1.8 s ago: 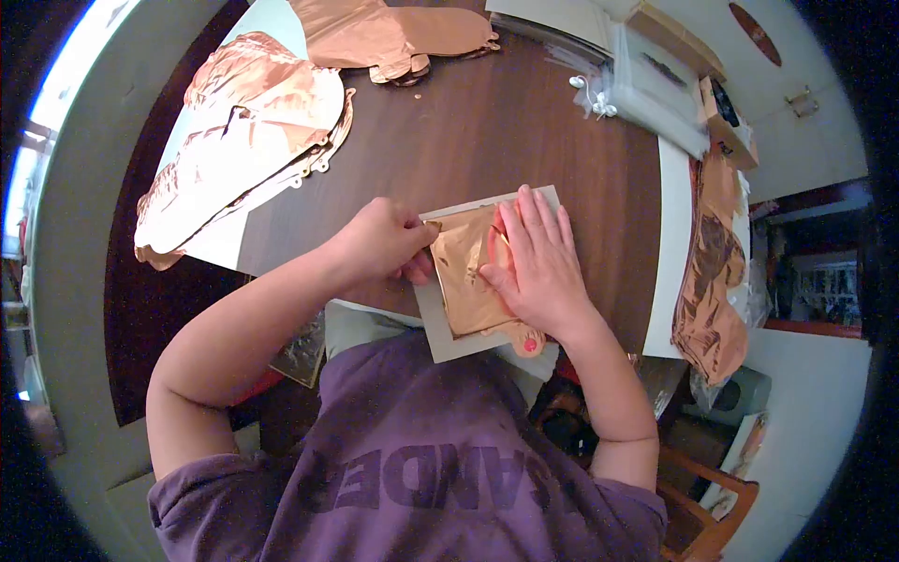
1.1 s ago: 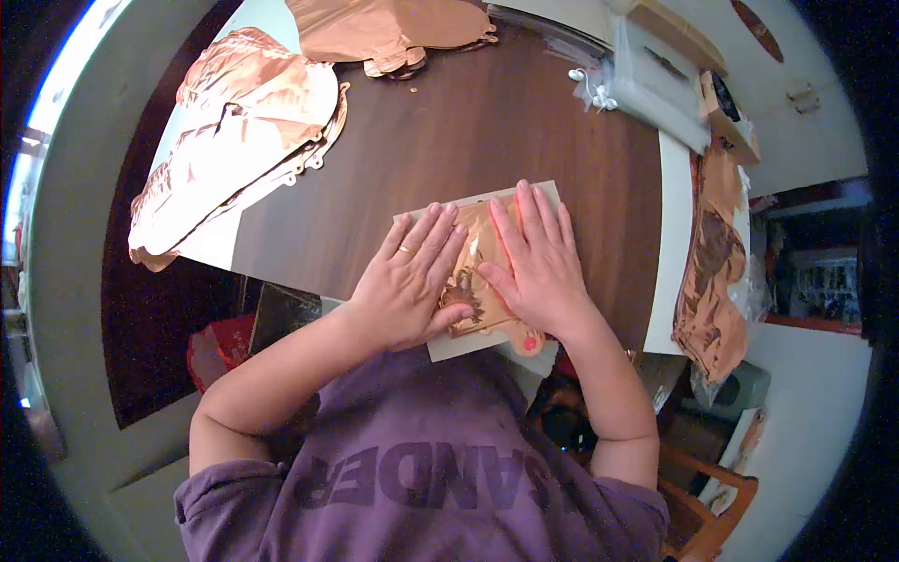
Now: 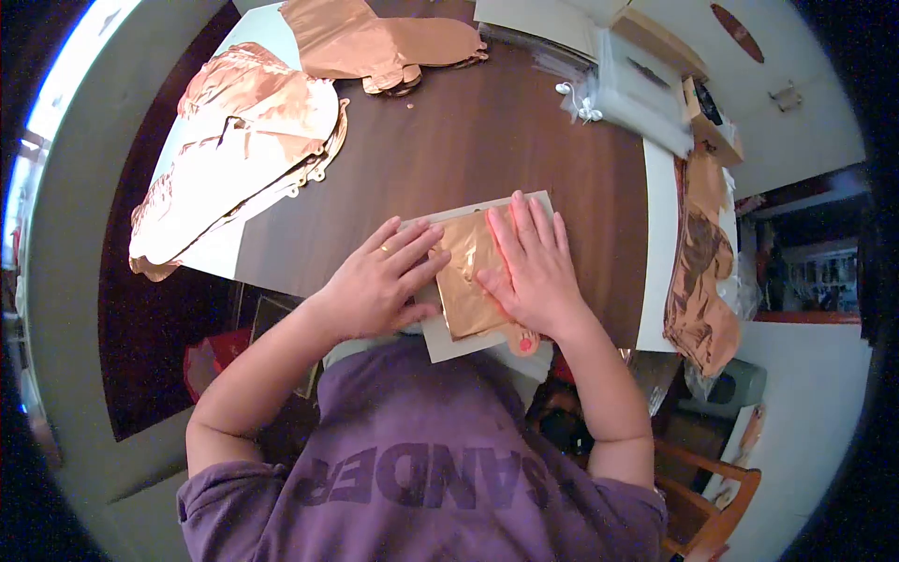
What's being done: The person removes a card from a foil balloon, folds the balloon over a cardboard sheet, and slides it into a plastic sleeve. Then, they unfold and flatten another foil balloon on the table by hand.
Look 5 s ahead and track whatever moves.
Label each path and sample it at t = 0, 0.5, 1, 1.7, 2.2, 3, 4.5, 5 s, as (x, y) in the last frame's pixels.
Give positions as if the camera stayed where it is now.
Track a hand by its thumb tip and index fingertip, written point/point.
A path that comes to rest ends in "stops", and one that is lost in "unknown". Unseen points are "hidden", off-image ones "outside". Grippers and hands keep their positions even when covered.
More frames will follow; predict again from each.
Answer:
folded rose-gold foil balloon: (475, 274) (477, 270) (486, 270) (495, 254) (499, 246) (512, 252) (522, 250) (521, 246)
cardboard backing sheet: (478, 275) (480, 275) (480, 277) (503, 261) (500, 258) (503, 273) stops
small white ribbon roll: hidden hidden hidden hidden hidden (574, 81) (549, 250) (549, 250)
left hand: (429, 313)/(448, 250) (486, 315)/(464, 234) (502, 316)/(490, 227) (466, 305)/(490, 209) (450, 312)/(484, 295) (451, 295)/(484, 260) (485, 216)/(485, 205) (486, 213)/(488, 205)

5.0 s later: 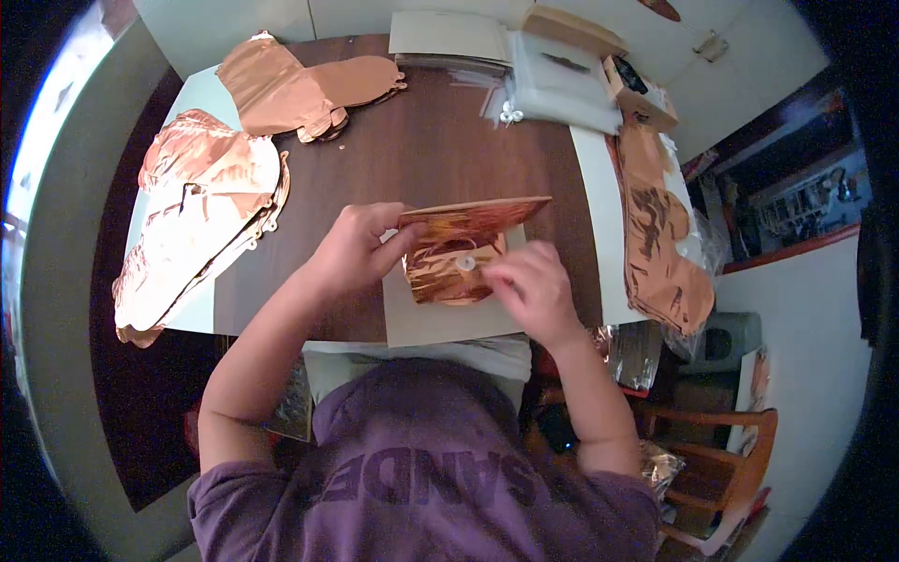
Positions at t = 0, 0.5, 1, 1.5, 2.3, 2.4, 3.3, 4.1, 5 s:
folded rose-gold foil balloon: (457, 253) (466, 250) (451, 281) (473, 286) (492, 314) (493, 314) (554, 287) (594, 293) (490, 338)
cardboard backing sheet: (455, 292) (455, 292) (457, 284) (463, 291) (474, 317) (475, 318) (533, 296) (560, 302) (481, 335)
clear plastic sleeve: hidden hidden hidden hidden hidden hidden (569, 85) (572, 123) (491, 210)
clear plastic sleeve: hidden hidden hidden hidden hidden hidden hidden (613, 118) (521, 219)
left hand: (416, 230)/(419, 223) (412, 284)/(433, 271) (438, 336)/(440, 252) (449, 337)/(449, 244) (473, 363)/(464, 272) (474, 365)/(463, 273) (556, 91)/(550, 79) (566, 90)/(561, 88) (434, 265)/(435, 249)
right hand: (488, 285)/(491, 269) (527, 251)/(536, 212) (460, 286)/(478, 231) (539, 295)/(549, 275) (498, 349)/(485, 343) (496, 349)/(484, 342) (573, 316)/(564, 312) (616, 320)/(610, 292) (521, 358)/(512, 327)

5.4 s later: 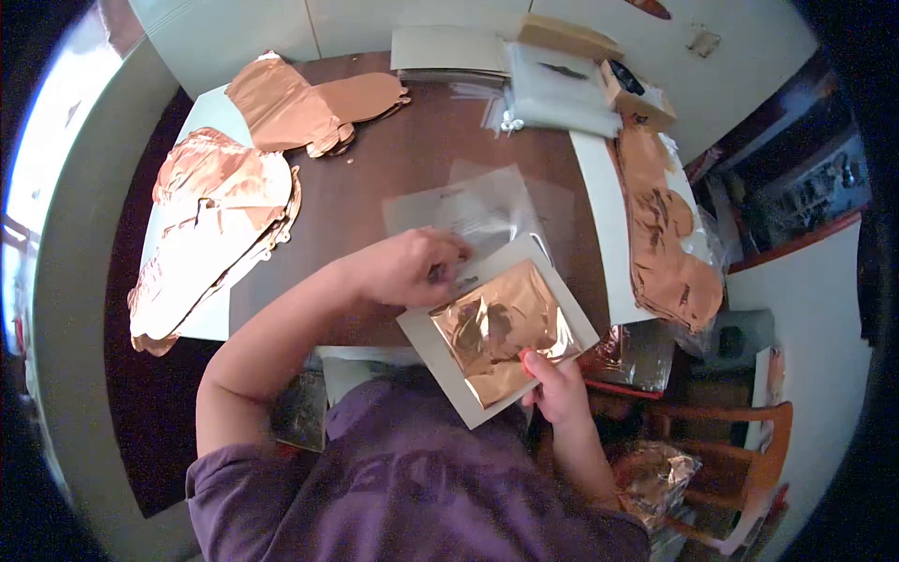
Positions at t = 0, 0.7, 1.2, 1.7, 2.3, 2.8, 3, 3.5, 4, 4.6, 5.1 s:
folded rose-gold foil balloon: (503, 330) (507, 337) (516, 336) (503, 326) (485, 326) (473, 330) (486, 328) (449, 407) (424, 389) (423, 327) (424, 314)
cardboard backing sheet: (497, 330) (503, 333) (512, 332) (499, 320) (480, 321) (471, 318) (480, 317) (447, 394) (428, 376) (423, 319) (424, 307)
clear plastic sleeve: (464, 225) (485, 225) (497, 225) (490, 214) (468, 212) (468, 210) (481, 253) (450, 356) (428, 376) (423, 321) (424, 312)
left hand: (445, 293)/(435, 283) (458, 299)/(445, 281) (466, 286)/(453, 269) (460, 285)/(473, 268) (437, 300)/(447, 283) (385, 237)/(380, 204) (440, 308)/(441, 287) (400, 377)/(407, 370) (350, 415)/(356, 382) (390, 393)/(354, 323) (411, 377)/(413, 317)
right hand: (527, 353)/(526, 338) (519, 368)/(513, 369) (527, 366)/(520, 371) (513, 355)/(510, 348) (497, 356)/(483, 356) (498, 351)/(474, 366) (494, 363)/(486, 350) (551, 367)/(523, 341) (504, 398)/(492, 392) (473, 386)/(502, 323) (532, 262)/(558, 233)

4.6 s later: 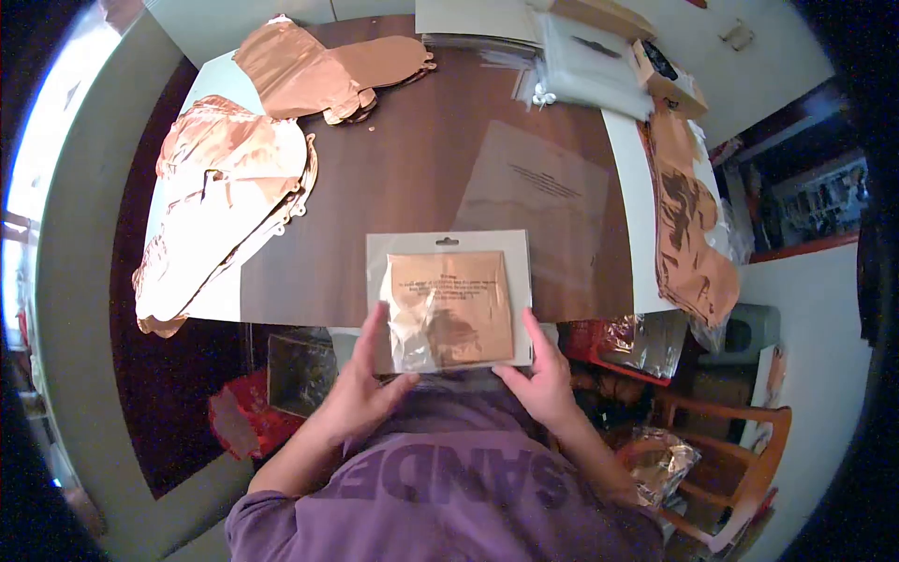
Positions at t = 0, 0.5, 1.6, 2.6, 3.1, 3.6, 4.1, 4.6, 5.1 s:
folded rose-gold foil balloon: (448, 309) (448, 294) (470, 262) (464, 261) (466, 261) (465, 261) (469, 259) (471, 259) (461, 241)
cardboard backing sheet: (448, 301) (449, 287) (472, 253) (463, 253) (463, 252) (462, 254) (466, 253) (469, 253) (460, 235)
clear plastic sleeve: (448, 303) (449, 293) (472, 256) (463, 256) (463, 256) (462, 257) (468, 258) (470, 259) (462, 243)
clear plastic sleeve: (534, 200) (534, 200) (582, 54) (592, 66) stops
thin translucent straw: hidden hidden hidden hidden (517, 80) (515, 92) (521, 329) hidden hidden
left hand: (412, 378)/(375, 305) (433, 360)/(439, 299) (456, 329)/(455, 268) (439, 326)/(451, 280) (450, 329)/(463, 276) (451, 323)/(460, 284) (458, 317)/(458, 305) (462, 326)/(462, 309) (451, 308)/(451, 291)
right hand: (496, 371)/(530, 308) (563, 246)/(591, 218) (600, 55)/(603, 50) (547, 267)/(542, 239) (516, 96)/(530, 97) (531, 120)/(535, 123) (530, 362)/(539, 360) (546, 309)/(557, 292) (539, 314)/(544, 294)

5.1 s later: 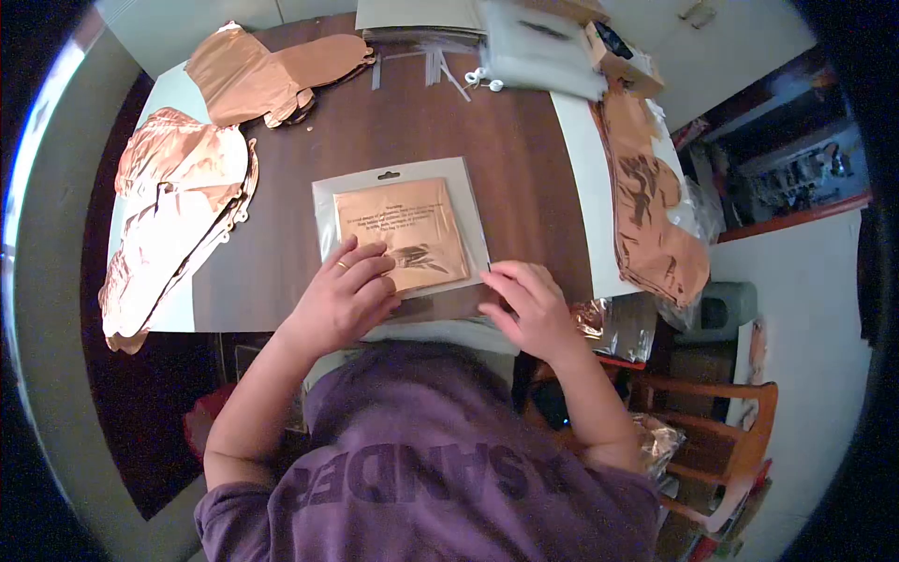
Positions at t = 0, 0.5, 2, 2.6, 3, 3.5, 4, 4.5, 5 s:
folded rose-gold foil balloon: (400, 235) (403, 239) (400, 243) (403, 244) (403, 244) (407, 250) (409, 258) (394, 290) (529, 231)
cardboard backing sheet: (399, 229) (404, 233) (398, 237) (401, 239) (401, 239) (406, 244) (407, 250) (393, 283) (525, 222)
clear plastic sleeve: (400, 236) (405, 240) (398, 243) (402, 244) (402, 244) (406, 250) (407, 250) (393, 282) (525, 222)
left hand: (392, 305)/(389, 286) (440, 351)/(459, 305) (263, 414)/(264, 418) (265, 418)/(258, 413) (255, 369)/(242, 363) (346, 338)/(341, 312) (333, 322)/(330, 308) (370, 354)/(391, 319) (385, 323)/(390, 280)
right hand: (486, 305)/(488, 283) (499, 325)/(504, 319) (466, 328)/(475, 319) (497, 328)/(506, 321) (504, 333)/(512, 319) (485, 317)/(477, 290) (479, 294)/(498, 282) (532, 308)/(544, 304) (594, 300)/(595, 271)

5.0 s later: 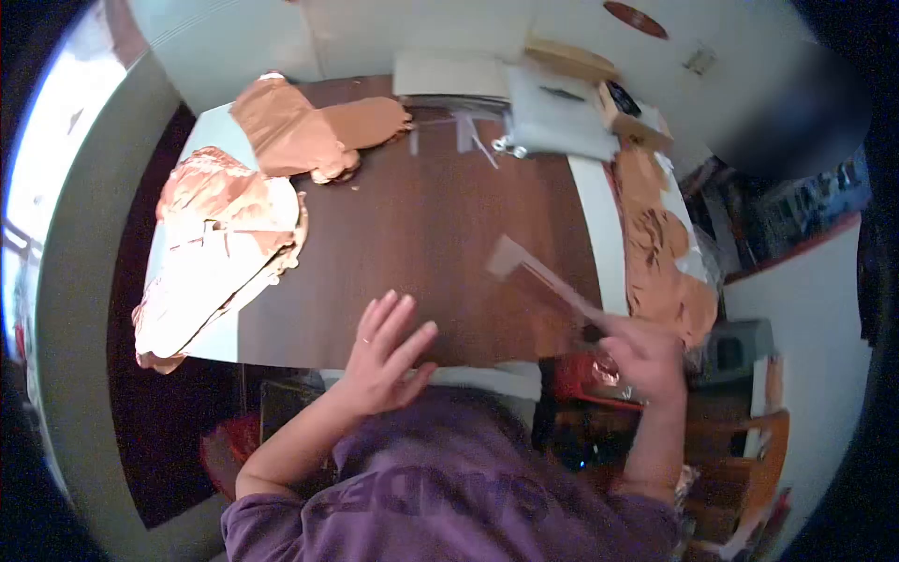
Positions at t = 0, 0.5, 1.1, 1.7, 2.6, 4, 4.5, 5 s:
folded rose-gold foil balloon: (551, 288) (640, 375) hidden hidden hidden hidden hidden hidden
cardboard backing sheet: (548, 281) (642, 378) hidden hidden hidden hidden hidden hidden
clear plastic sleeve: (548, 281) (642, 378) hidden hidden hidden hidden hidden hidden
bunch of translucent straws: (464, 131) (464, 131) (464, 131) (473, 132) (485, 122) (473, 122) (450, 116) (450, 116)
left hand: (425, 366)/(434, 329) (383, 381)/(398, 363) (358, 311)/(362, 289) (433, 143)/(436, 140) (469, 139)/(474, 128) (445, 126)/(438, 117) (250, 288)/(245, 267) (244, 287)/(241, 279)
right hand: (605, 344)/(606, 320) (664, 392)/(662, 390) (608, 386)/(607, 394) (530, 255)/(537, 258) (508, 157)/(503, 138) (488, 157)/(496, 140) (470, 203)/(469, 196) (275, 256)/(267, 243)

